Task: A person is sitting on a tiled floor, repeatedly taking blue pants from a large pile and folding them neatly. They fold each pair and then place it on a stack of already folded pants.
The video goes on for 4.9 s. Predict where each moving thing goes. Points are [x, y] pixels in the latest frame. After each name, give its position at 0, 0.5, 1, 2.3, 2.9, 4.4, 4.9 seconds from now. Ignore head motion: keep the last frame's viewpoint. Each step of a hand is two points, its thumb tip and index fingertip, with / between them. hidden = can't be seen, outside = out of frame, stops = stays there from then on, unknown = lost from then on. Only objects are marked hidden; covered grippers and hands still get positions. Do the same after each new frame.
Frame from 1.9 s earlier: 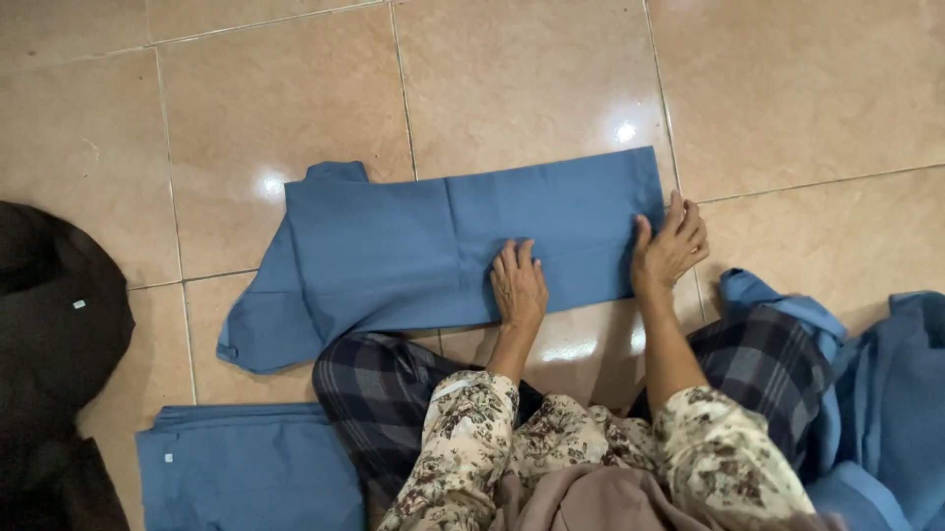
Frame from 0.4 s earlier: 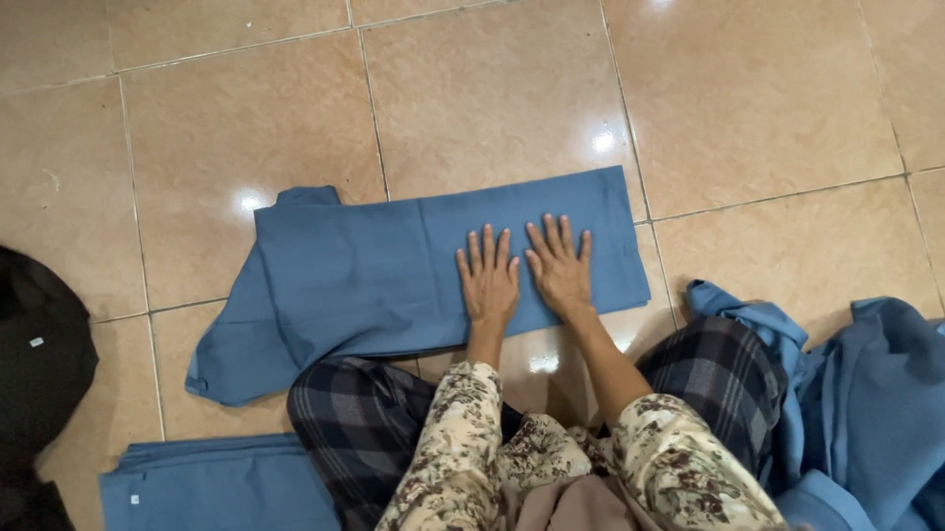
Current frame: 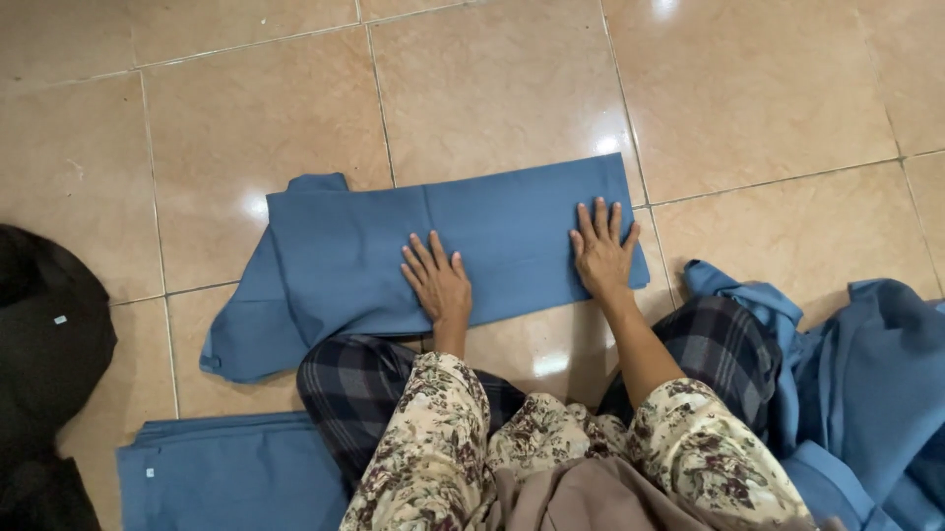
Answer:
blue pants: [428, 265] [421, 259] [412, 259] [428, 262] [409, 257] [444, 257] [448, 248]
left hand: [457, 255]/[432, 233] [461, 296]/[436, 268] [453, 311]/[427, 286] [521, 244]/[539, 243] [434, 268]/[417, 265] [479, 274]/[469, 247] [469, 266]/[450, 242]
right hand: [572, 232]/[579, 205] [614, 244]/[645, 214] [599, 244]/[625, 222] [539, 227]/[544, 195] [607, 234]/[619, 224] [619, 233]/[632, 214] [576, 236]/[583, 207]

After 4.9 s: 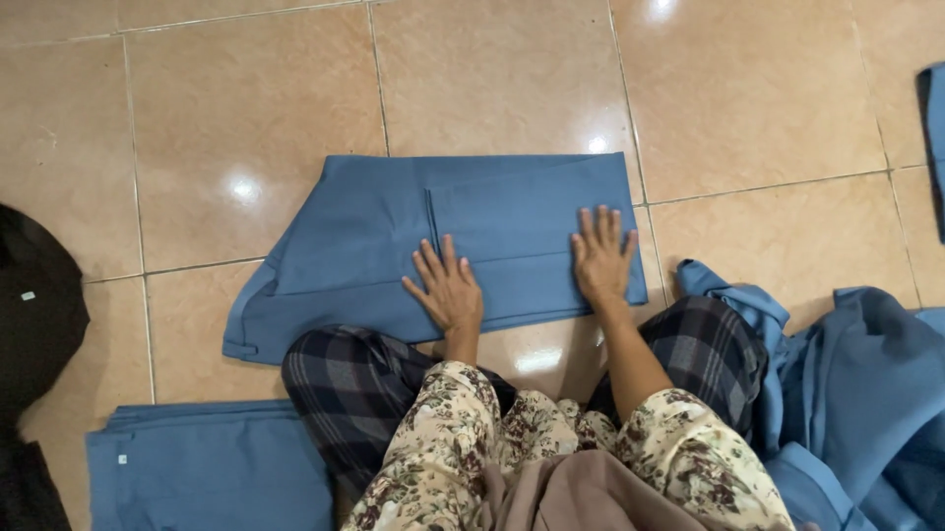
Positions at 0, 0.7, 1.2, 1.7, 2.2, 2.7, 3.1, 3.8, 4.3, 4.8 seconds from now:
blue pants: [443, 243] [436, 250] [438, 251] [443, 251] [467, 247] [577, 240] [511, 229] [485, 235] [510, 232] [512, 236]
left hand: [464, 262]/[446, 237] [498, 239]/[491, 209] [500, 263]/[484, 233] [473, 296]/[455, 263] [495, 306]/[471, 279] [622, 305]/[609, 273] [460, 241]/[471, 236] [396, 257]/[384, 248] [441, 285]/[421, 267] [441, 284]/[412, 255]
right hand: [573, 236]/[581, 207] [567, 213]/[577, 187] [524, 250]/[528, 222] [621, 244]/[640, 219] [652, 225]/[648, 222] [741, 238]/[721, 215] [527, 240]/[531, 216] [563, 251]/[562, 236] [599, 234]/[598, 211] [603, 244]/[600, 220]

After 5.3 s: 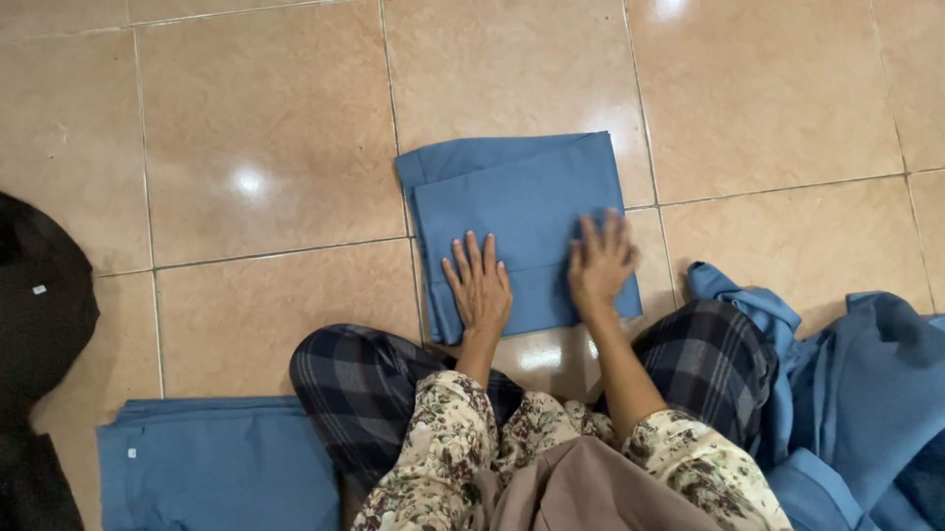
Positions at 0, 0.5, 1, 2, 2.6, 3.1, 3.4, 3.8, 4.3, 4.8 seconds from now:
blue pants: [520, 233] [518, 231] [519, 235] [517, 232] [514, 236] [520, 237] [517, 237] [517, 246] [445, 284] [496, 227]
left hand: [500, 265]/[490, 236] [481, 230]/[473, 200] [468, 220]/[458, 189] [466, 222]/[458, 191] [560, 270]/[553, 236] [449, 270]/[424, 246] [455, 290]/[412, 272] [458, 292]/[433, 289] [460, 298]/[427, 287] [539, 342]/[545, 349]
right hand: [576, 245]/[582, 219] [567, 210]/[574, 183] [495, 221]/[499, 191] [556, 231]/[573, 202] [584, 244]/[601, 216] [585, 244]/[600, 216] [578, 249]/[598, 221] [536, 346]/[562, 272] [541, 325]/[532, 313] [561, 282]/[575, 255]

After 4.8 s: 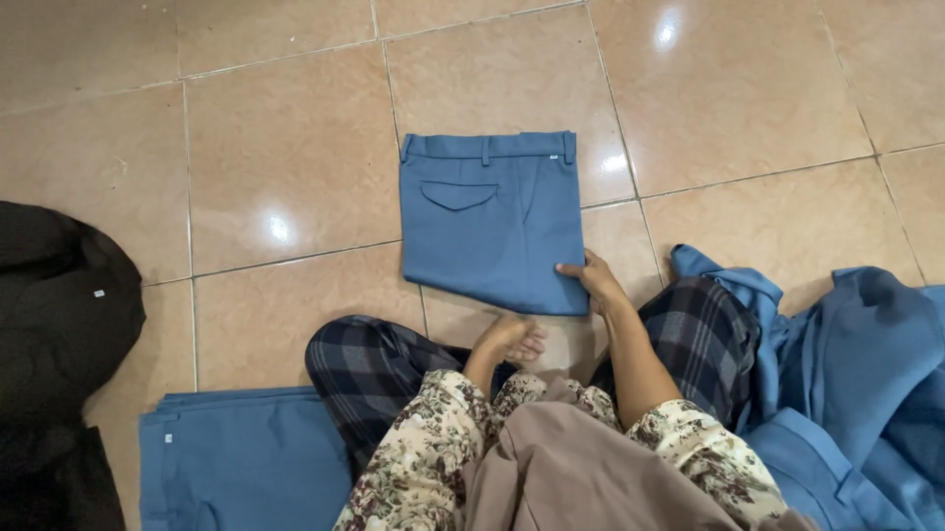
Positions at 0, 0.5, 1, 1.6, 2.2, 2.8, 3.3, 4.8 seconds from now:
blue pants: [492, 221] [496, 222] [490, 227] [488, 227] [492, 233] [496, 267] [439, 260] outside
left hand: [537, 326]/[545, 334] [419, 284]/[400, 298] [543, 281]/[541, 248] [432, 247]/[407, 228] [529, 294]/[527, 310] [522, 335]/[508, 336] [425, 328]/[423, 314] [155, 527]/[135, 521]
right hand: [554, 267]/[568, 245] [570, 271]/[583, 243] [554, 250]/[554, 231] [537, 260]/[545, 233] [567, 274]/[593, 249] [565, 217]/[592, 222] [506, 156]/[512, 148] [275, 422]/[263, 408]

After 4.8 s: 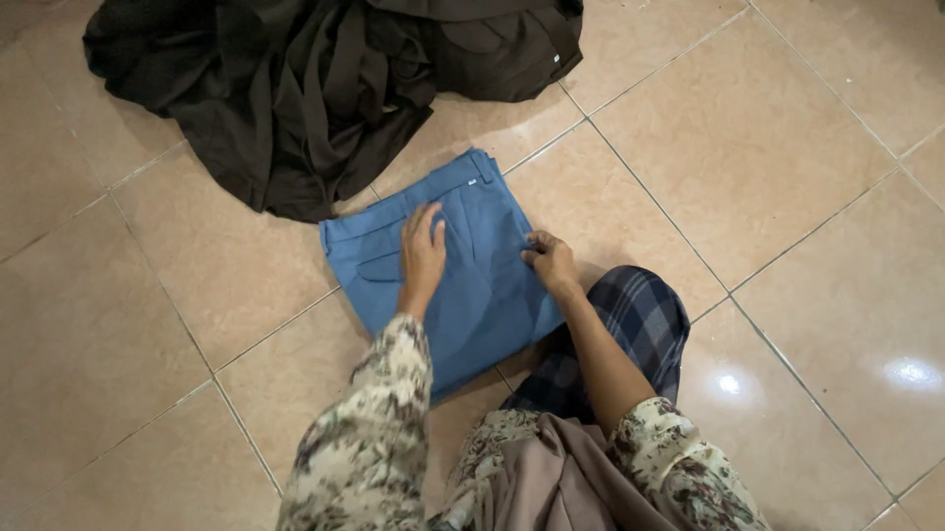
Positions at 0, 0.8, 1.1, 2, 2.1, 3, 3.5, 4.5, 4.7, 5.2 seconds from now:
blue pants: [447, 273] [444, 265] [447, 265] [496, 262] stops
left hand: [441, 222]/[438, 203] [443, 200]/[432, 175] [495, 205]/[483, 179] [792, 369]/[802, 338] [810, 401]/[818, 370] outside outside outside outside outside
right hand: [523, 256]/[526, 238] [529, 251]/[534, 236] [552, 243]/[569, 216] [817, 405]/[854, 407] [835, 432]/[868, 437] outside outside outside outside outside

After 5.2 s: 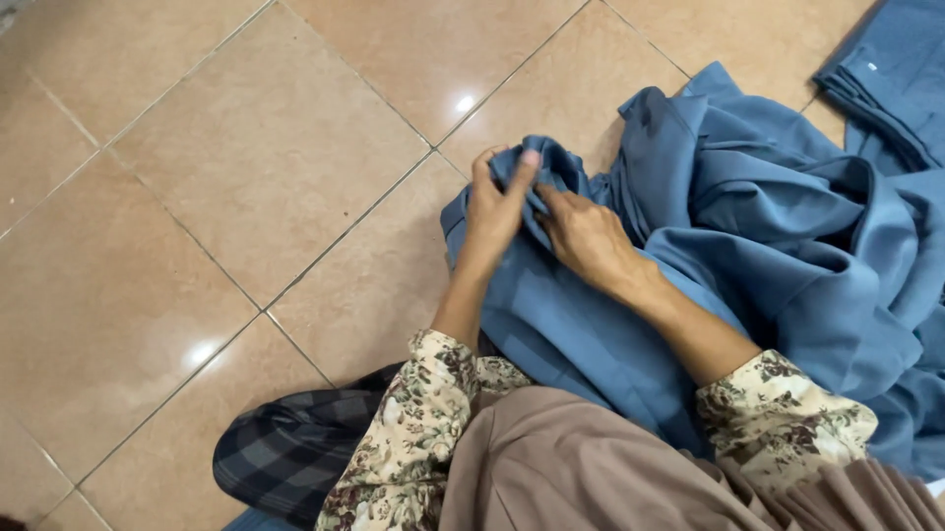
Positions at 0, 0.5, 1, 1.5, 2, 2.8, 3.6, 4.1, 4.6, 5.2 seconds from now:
blue pants: [598, 317] [601, 294] [571, 245] [496, 214] [448, 248] [408, 262] [345, 279] [338, 281] [281, 280] [280, 310]
left hand: [533, 151]/[500, 146] [497, 149]/[467, 109] [379, 170]/[378, 146] [281, 265]/[278, 249] [191, 370]/[145, 407] [237, 286]/[258, 288] [242, 346]/[277, 343] [221, 330]/[249, 335] [102, 386]/[133, 358] [209, 368]/[233, 369]
right hand: [541, 219]/[535, 193] [597, 238]/[583, 223] [534, 186]/[539, 191] [392, 184]/[395, 185] [360, 230]/[365, 230] [391, 278]/[385, 276] [350, 300]/[357, 299] [398, 260]/[390, 257] [331, 239]/[332, 245] [392, 324]/[352, 309]

